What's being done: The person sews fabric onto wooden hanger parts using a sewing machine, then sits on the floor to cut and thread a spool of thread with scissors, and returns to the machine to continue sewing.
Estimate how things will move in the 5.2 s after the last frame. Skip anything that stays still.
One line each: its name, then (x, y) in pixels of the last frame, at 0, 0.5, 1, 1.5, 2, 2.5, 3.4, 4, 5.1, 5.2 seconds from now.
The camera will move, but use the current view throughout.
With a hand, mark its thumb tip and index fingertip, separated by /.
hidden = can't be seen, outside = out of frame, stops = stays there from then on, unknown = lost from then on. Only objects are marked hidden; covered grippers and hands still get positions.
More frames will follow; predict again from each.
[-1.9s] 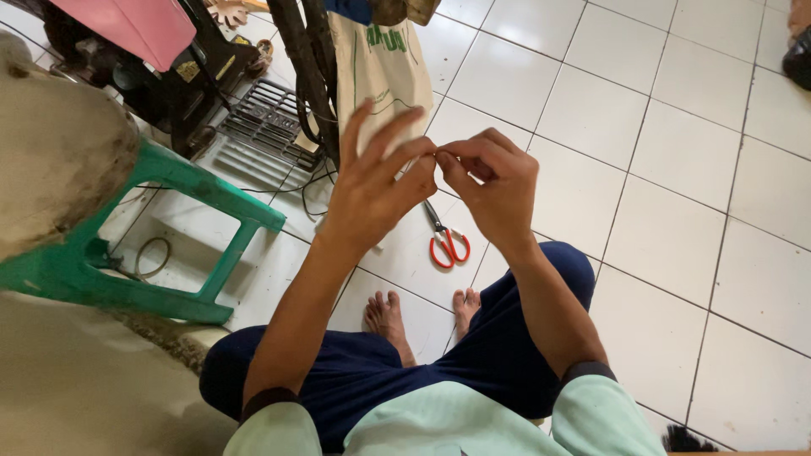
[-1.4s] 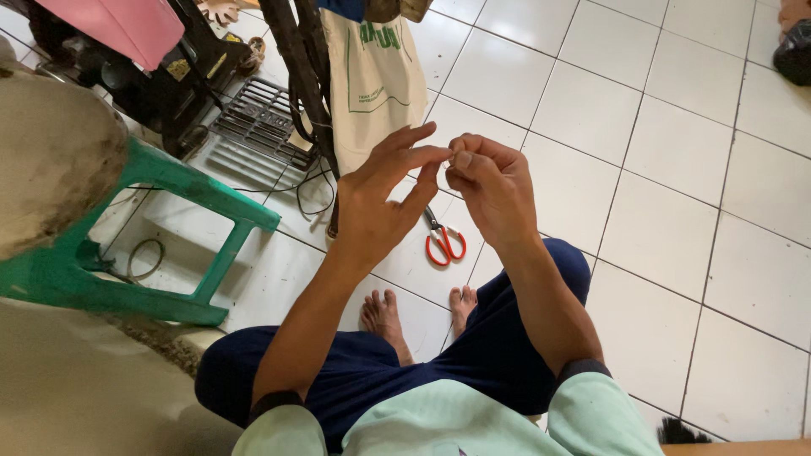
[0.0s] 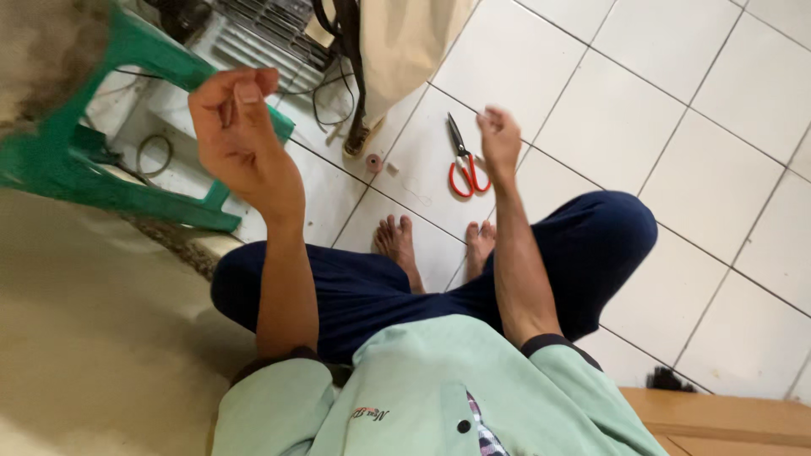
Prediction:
right hand: (478, 108)/(486, 100) (452, 127)/(464, 134) outside outside unknown

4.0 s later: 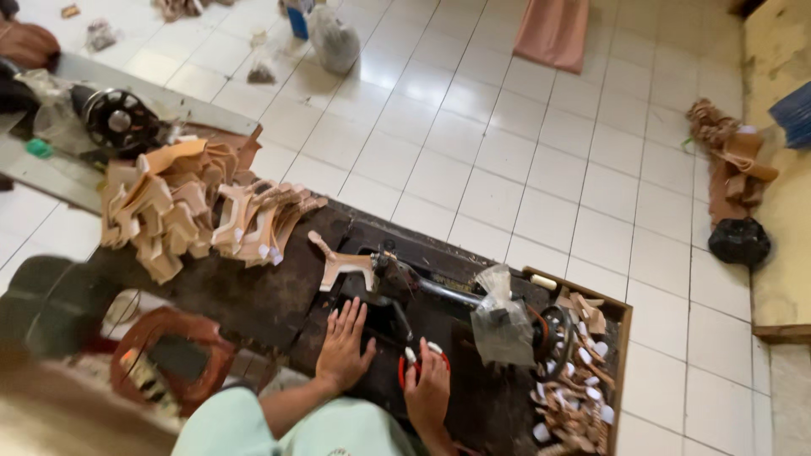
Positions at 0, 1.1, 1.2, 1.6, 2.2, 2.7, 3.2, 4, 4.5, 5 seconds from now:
red-handled scissors: (413, 350) (430, 357) (434, 356) (438, 361) (423, 372) stops
pale sewing machine thread: hidden hidden hidden hidden (336, 321) (341, 358) (333, 345) (323, 357) (322, 364) (305, 342)
left hand: (373, 341)/(362, 304) (357, 295)/(360, 278) (366, 274)/(371, 258) (360, 277)/(372, 269) (337, 302)/(352, 297) (316, 391)/(318, 391) (311, 326)/(317, 334) (284, 331)/(307, 317) (278, 336)/(284, 345) (307, 360)/(309, 361)
right hand: (411, 366)/(424, 339) (429, 361)/(450, 356) (433, 363)/(452, 357) (438, 369)/(456, 361) (324, 340)/(327, 340) (364, 311)/(356, 293) (298, 381)/(296, 377) (279, 367)/(274, 367) (267, 393)/(260, 393) (322, 327)/(309, 330)

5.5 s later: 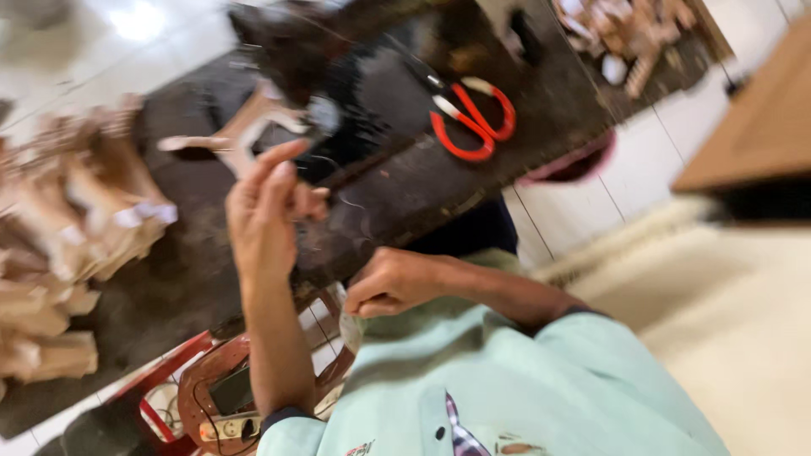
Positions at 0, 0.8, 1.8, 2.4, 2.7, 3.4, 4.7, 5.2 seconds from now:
red-handled scissors: (454, 103) (454, 103) (454, 103) (454, 103) (454, 103) (397, 180) (457, 107) (462, 103)
pale sewing machine thread: (352, 209) (357, 246) (355, 238) (364, 243) (364, 239) (343, 218) (338, 246) (323, 230)
left hand: (279, 170)/(294, 153) (379, 283)/(388, 277) (378, 268)/(388, 259) (305, 272)/(321, 264) (281, 236)/(290, 230) (270, 165)/(283, 158) (280, 191)/(290, 184) (264, 202)/(271, 193)
right hand: (359, 313)/(355, 312) (338, 200)/(316, 202) (362, 210)/(333, 203) (411, 161)/(405, 151) (335, 125)/(328, 106) (425, 153)/(379, 196) (466, 120)/(476, 84) (318, 186)/(320, 182)

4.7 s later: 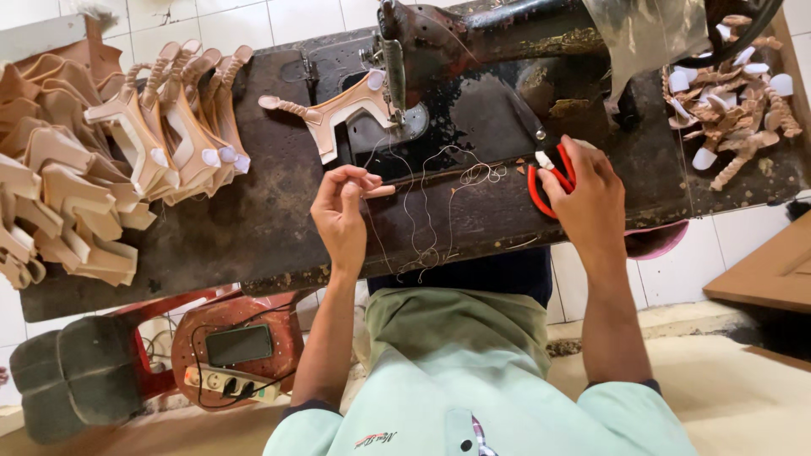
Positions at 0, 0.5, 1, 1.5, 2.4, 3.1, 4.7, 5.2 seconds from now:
red-handled scissors: (545, 155) (553, 153) (553, 153) (540, 174) (476, 299) (546, 188) (542, 148) (529, 143)
pale sewing machine thread: (387, 247) (377, 227) (421, 225) (406, 248) (385, 240) hidden hidden (388, 100)
tangled thread scrap: (471, 177) (471, 177) (459, 210) (466, 208) (466, 208) (470, 255) hidden hidden
left hand: (352, 180)/(363, 176) (334, 185)/(343, 179) (409, 223)/(416, 205) (415, 215)/(423, 201) (397, 273)/(395, 270) (444, 292)/(456, 274) unknown
right hand: (545, 169)/(568, 138) (386, 186)/(389, 183) (465, 206)/(469, 190) (542, 191)/(558, 155) (468, 325)/(472, 297) (517, 196)/(552, 178) (528, 152)/(562, 134) (524, 154)/(537, 134)

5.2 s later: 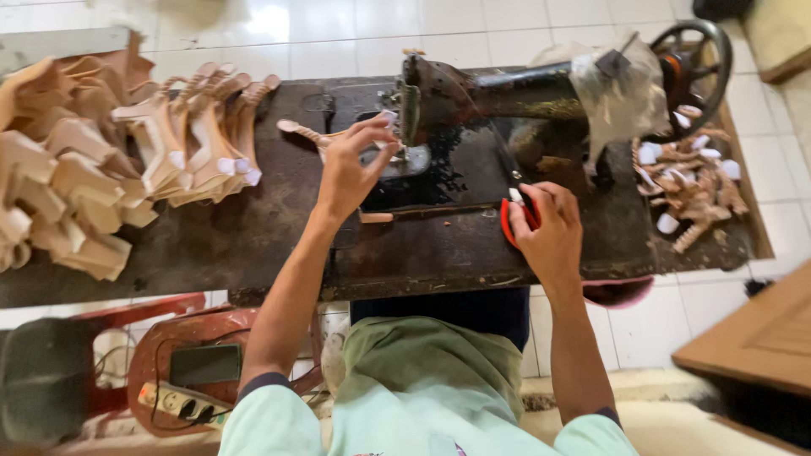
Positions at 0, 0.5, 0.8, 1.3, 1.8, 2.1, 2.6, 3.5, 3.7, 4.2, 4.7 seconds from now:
red-handled scissors: (517, 195) (526, 198) (526, 198) (526, 198) (526, 198) (526, 198) (515, 214) (463, 312) (460, 314) (497, 230) (499, 218)
black sewing machine handwheel: (688, 79) (696, 72) (694, 78) (696, 86) (685, 121) (685, 121) (685, 121) (685, 121) (685, 121) (685, 121) hidden
pale sewing machine thread: (395, 142) (426, 179) (396, 168) (403, 183) (441, 206) (469, 248) (406, 222) (408, 235) (388, 219) (414, 227) (413, 231)
left hand: (395, 148)/(392, 135) (422, 181)/(421, 171) (387, 158)/(389, 148) (407, 212)/(417, 202) (463, 265)/(463, 241) (445, 258)/(458, 240) (413, 249)/(412, 241) (413, 244)/(410, 235) (416, 247)/(413, 236) (430, 285)/(430, 284) (424, 329)/(439, 322)
right hand: (512, 204)/(525, 188) (696, 87)/(713, 92) (692, 114)/(708, 116) (671, 136)/(701, 120) (461, 246)/(459, 234) (484, 256)/(482, 248) (509, 242)/(528, 208) (464, 329)/(448, 322) (457, 334)/(448, 325) (483, 242)/(509, 215) (490, 228)/(514, 202)

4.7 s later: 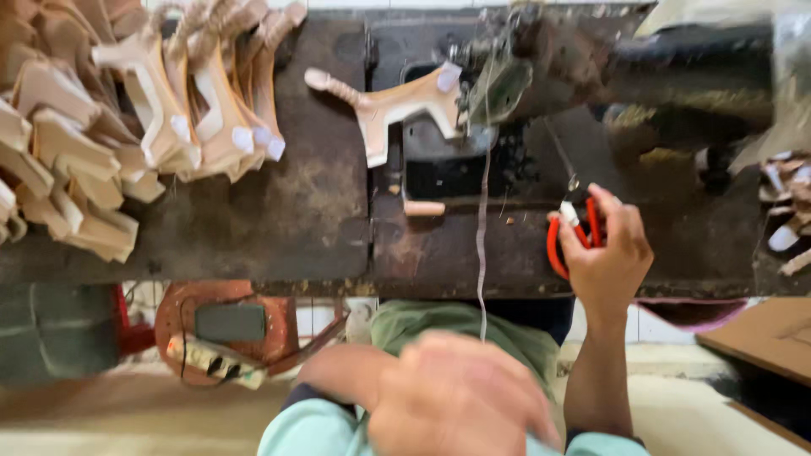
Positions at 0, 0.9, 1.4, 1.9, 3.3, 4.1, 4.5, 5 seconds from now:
red-handled scissors: (574, 210) (590, 204) stops
pale sewing machine thread: (483, 241) (447, 131) (450, 131) (452, 125) (453, 113) (453, 122) stops
left hand: (491, 369)/(510, 362) (443, 131)/(445, 120) (439, 130)/(444, 119) (438, 119)/(445, 115) (441, 109)/(447, 107) (435, 112)/(445, 106) stops
right hand: (556, 215)/(594, 189) outside unknown

